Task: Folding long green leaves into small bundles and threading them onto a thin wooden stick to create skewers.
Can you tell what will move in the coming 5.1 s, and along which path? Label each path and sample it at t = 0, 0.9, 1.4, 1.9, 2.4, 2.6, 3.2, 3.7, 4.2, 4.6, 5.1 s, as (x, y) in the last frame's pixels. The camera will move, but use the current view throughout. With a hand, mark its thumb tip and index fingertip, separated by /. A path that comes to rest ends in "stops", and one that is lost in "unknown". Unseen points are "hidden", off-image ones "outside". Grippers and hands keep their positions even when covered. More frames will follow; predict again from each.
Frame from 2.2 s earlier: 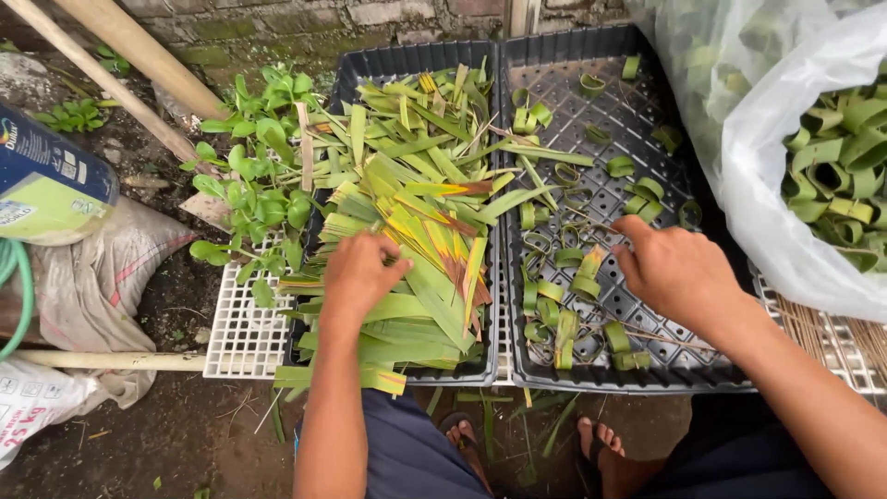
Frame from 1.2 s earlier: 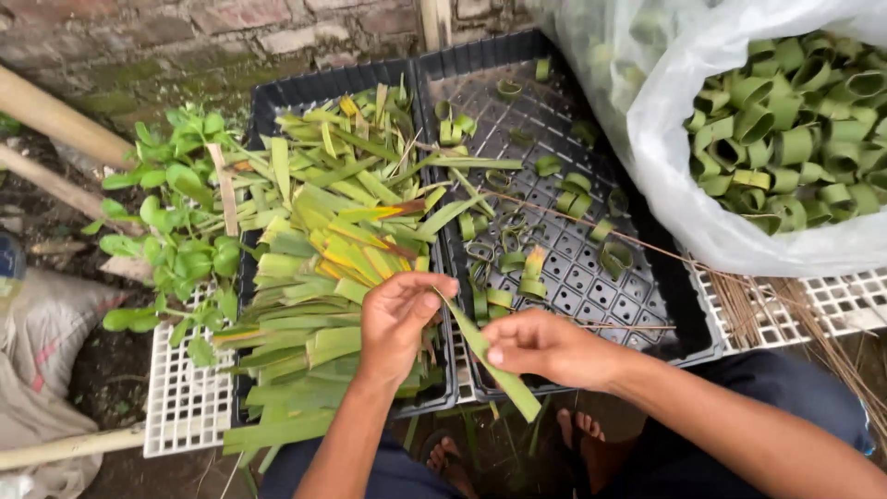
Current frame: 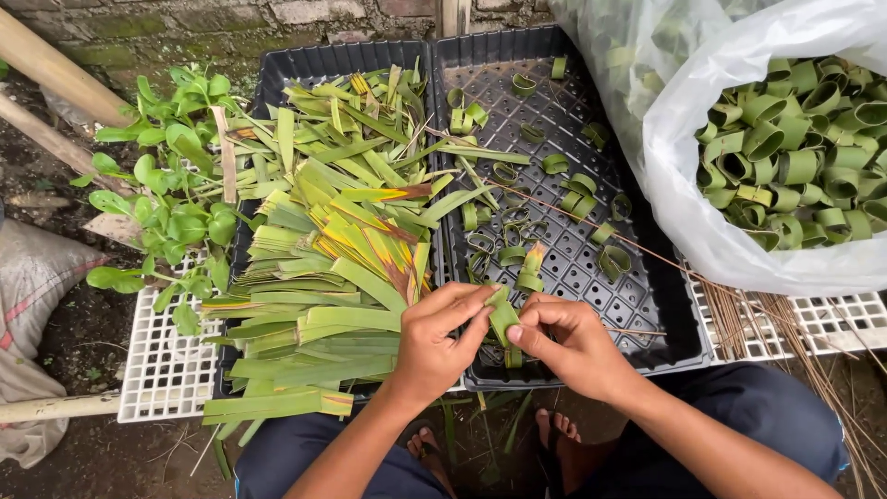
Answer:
green leaf strip: (503, 316) (504, 317) (508, 301) (470, 273) (413, 244) (460, 262) (495, 293) (503, 298) (508, 305) stops
long thin wooden stick: (607, 231) (607, 231) (607, 231) (616, 235) (663, 314) (655, 328) (653, 334) (659, 332) (655, 336) (653, 336) (646, 346)
left hand: (489, 305)/(502, 286) (489, 314)/(517, 311) (514, 321)/(516, 298) (478, 296)/(478, 279) (425, 259)/(434, 261) (472, 281)/(476, 270) (508, 309)/(514, 294) (511, 317)/(514, 294) (506, 318)/(516, 305) (500, 320)/(514, 307) (508, 325)/(512, 307)
right hand: (510, 330)/(519, 350) (512, 334)/(509, 349) (510, 329)/(507, 325) (550, 216)/(553, 186) (545, 322)/(532, 315) (528, 342)/(517, 333) (533, 319)/(527, 313) (536, 321)/(536, 321) (532, 325)/(529, 327) (529, 324)/(525, 329) (523, 327)/(528, 334)

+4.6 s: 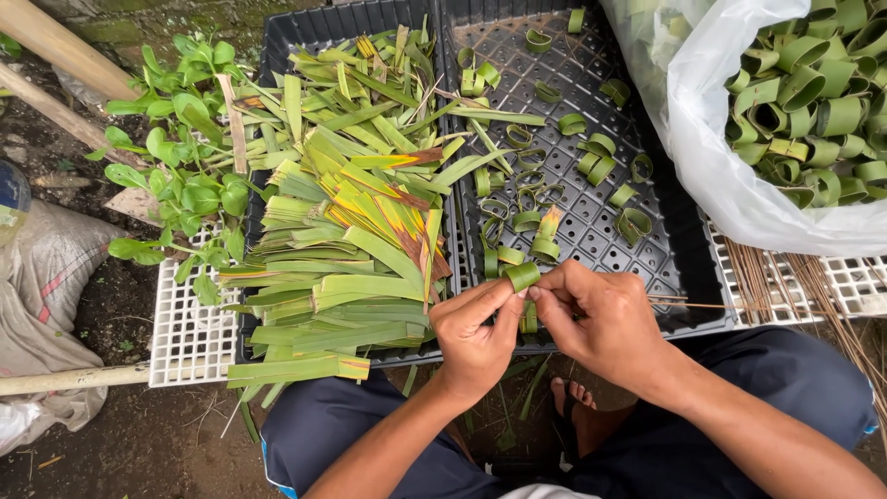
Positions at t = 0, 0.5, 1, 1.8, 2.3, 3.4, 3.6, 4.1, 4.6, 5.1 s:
green leaf strip: (523, 276) (524, 277) (532, 278) (525, 266) (530, 273) (532, 275) (536, 275) (532, 293) (538, 299) (534, 288)
long thin wooden stick: (675, 302) (669, 313) (675, 321) (671, 296) (671, 296) (679, 288) (679, 286) (671, 280) stops
left hand: (515, 286)/(530, 273) (524, 291)/(528, 273) (526, 295)/(531, 278) (529, 286)/(532, 258) (529, 286)/(535, 270) (532, 294)/(524, 289) (533, 295)/(534, 285) (527, 307)/(532, 310) (536, 313)/(545, 308) (528, 300)/(532, 300)
right hand: (545, 291)/(541, 296) (539, 294)/(543, 302) (543, 294)/(543, 303) (552, 289)/(552, 278) (551, 290)/(553, 285) (541, 291)/(539, 286) (544, 290)/(542, 291) (540, 307)/(533, 302) (546, 312)/(548, 315) (551, 303)/(549, 296)

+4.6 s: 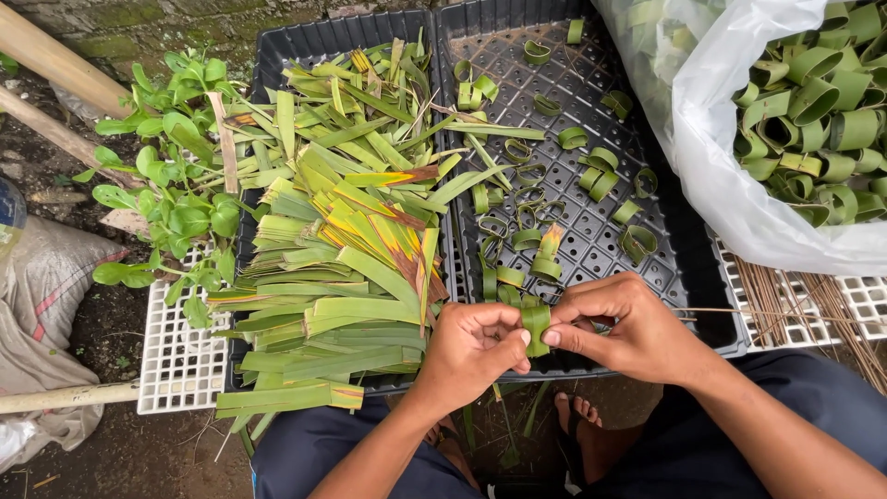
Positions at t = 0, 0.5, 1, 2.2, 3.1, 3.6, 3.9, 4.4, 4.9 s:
green leaf strip: (535, 323) (530, 311) (531, 310) (510, 284) (513, 277) (509, 178) stops
green leaf strip: (383, 276) (383, 276) (383, 276) (383, 276) (383, 276) (383, 276) (398, 287) (370, 240) (477, 289)
long thin wooden stick: (678, 309) (675, 303) (678, 312) hidden hidden (658, 269) (642, 259) (640, 258) (624, 251)
left hand: (532, 338)/(542, 333) (524, 325)/(528, 324) (538, 336)/(538, 320) (514, 298)/(509, 301) (513, 301)/(513, 289) (381, 255)/(388, 238) (377, 293)/(393, 274) (367, 244)/(382, 248) (467, 280)/(456, 252)
right hand: (542, 340)/(544, 342) (548, 329)/(546, 321) (547, 329)/(550, 330) (551, 341)/(530, 308) (565, 332)/(545, 324) (575, 290)/(557, 272) (527, 255)/(510, 260) (519, 262)/(511, 232) (501, 333)/(486, 326)

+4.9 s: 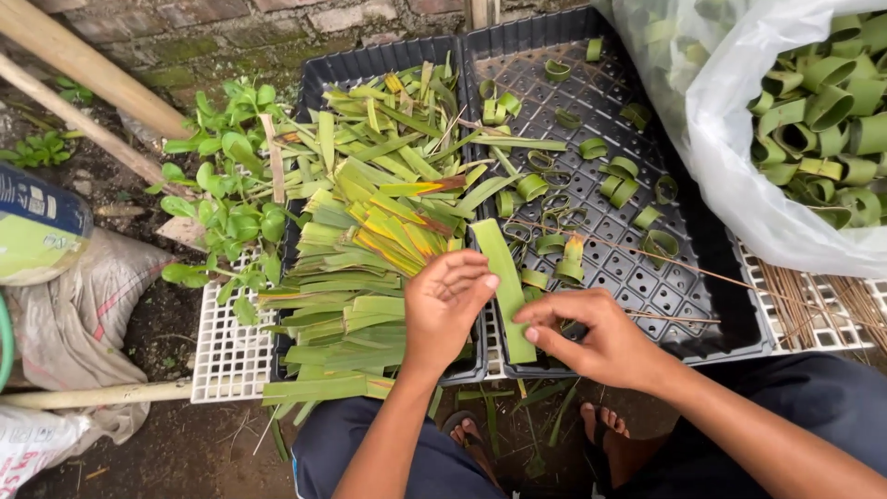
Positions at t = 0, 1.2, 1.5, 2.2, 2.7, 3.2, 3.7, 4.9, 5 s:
green leaf strip: (503, 288) (532, 305) (538, 308) (538, 292) (524, 299) (468, 276) (461, 281) (536, 305) (538, 304)
long thin wooden stick: (638, 252) (638, 252) (638, 252) (638, 252) (638, 252) (670, 261) (664, 273) (705, 353) (706, 354)
left hand: (493, 280)/(483, 255) (514, 298)/(528, 284) (514, 304)/(534, 298) (519, 300)/(520, 278) (530, 313)/(539, 303) (476, 292)/(487, 283) (470, 294)/(487, 287) (527, 316)/(538, 313) (529, 316)/(539, 310)
right hand: (525, 329)/(512, 322) (538, 315)/(547, 338) (552, 315)/(551, 341) (545, 312)/(549, 328) (531, 322)/(523, 317) (560, 236)/(547, 229) (537, 223)/(518, 221) (540, 311)/(537, 312) (540, 310)/(538, 315)

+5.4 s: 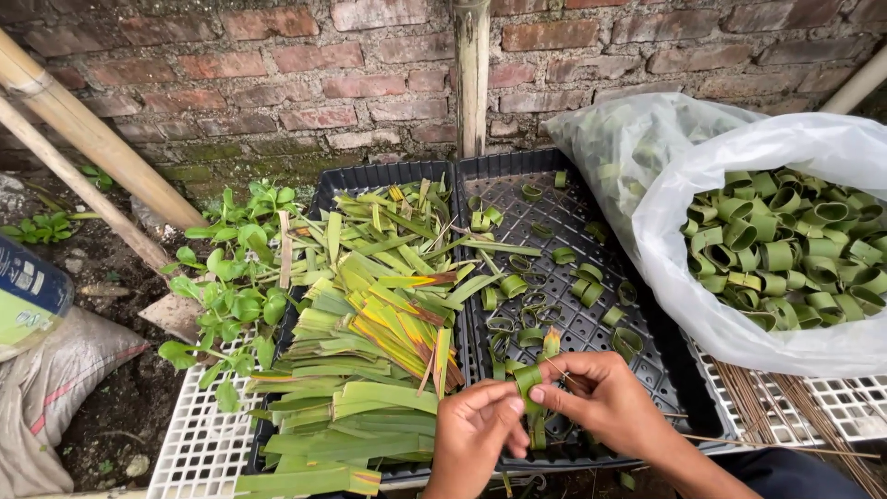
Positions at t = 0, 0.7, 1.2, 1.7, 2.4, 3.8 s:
long thin wooden stick: (679, 435) (667, 420) (664, 419) (671, 423) (665, 424) (651, 400)
right hand: (529, 395)/(525, 392) (531, 403)/(531, 402) (527, 411)/(530, 405) (543, 404)/(545, 402) (546, 411)/(556, 417) (543, 402)/(539, 392)

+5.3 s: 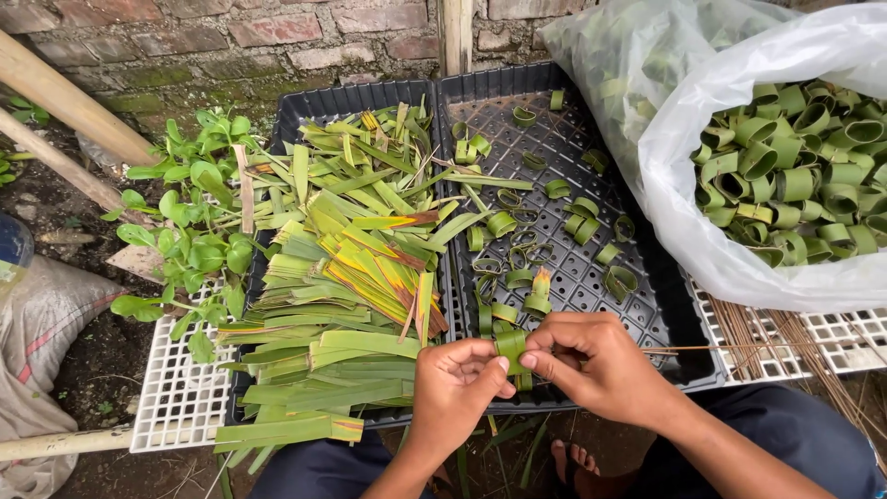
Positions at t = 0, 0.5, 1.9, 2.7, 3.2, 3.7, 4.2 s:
green leaf strip: (511, 349) (512, 362) (517, 351) (520, 348) (493, 328) (508, 407) (500, 337)
long thin wooden stick: (651, 349) (653, 347) (654, 345) (654, 347) (617, 350) (603, 399) (615, 348)
left hand: (509, 361)/(509, 361) (509, 372)/(517, 373) (512, 371)/(511, 353) (530, 373)/(524, 385) (493, 335)/(491, 343) (499, 433)/(513, 420) (499, 353)/(503, 343)
right hand: (519, 360)/(518, 361) (517, 373)/(524, 379) (529, 367)/(531, 366) (532, 373)/(531, 363) (538, 386)/(518, 348) (547, 417)/(534, 424) (550, 349)/(554, 346)

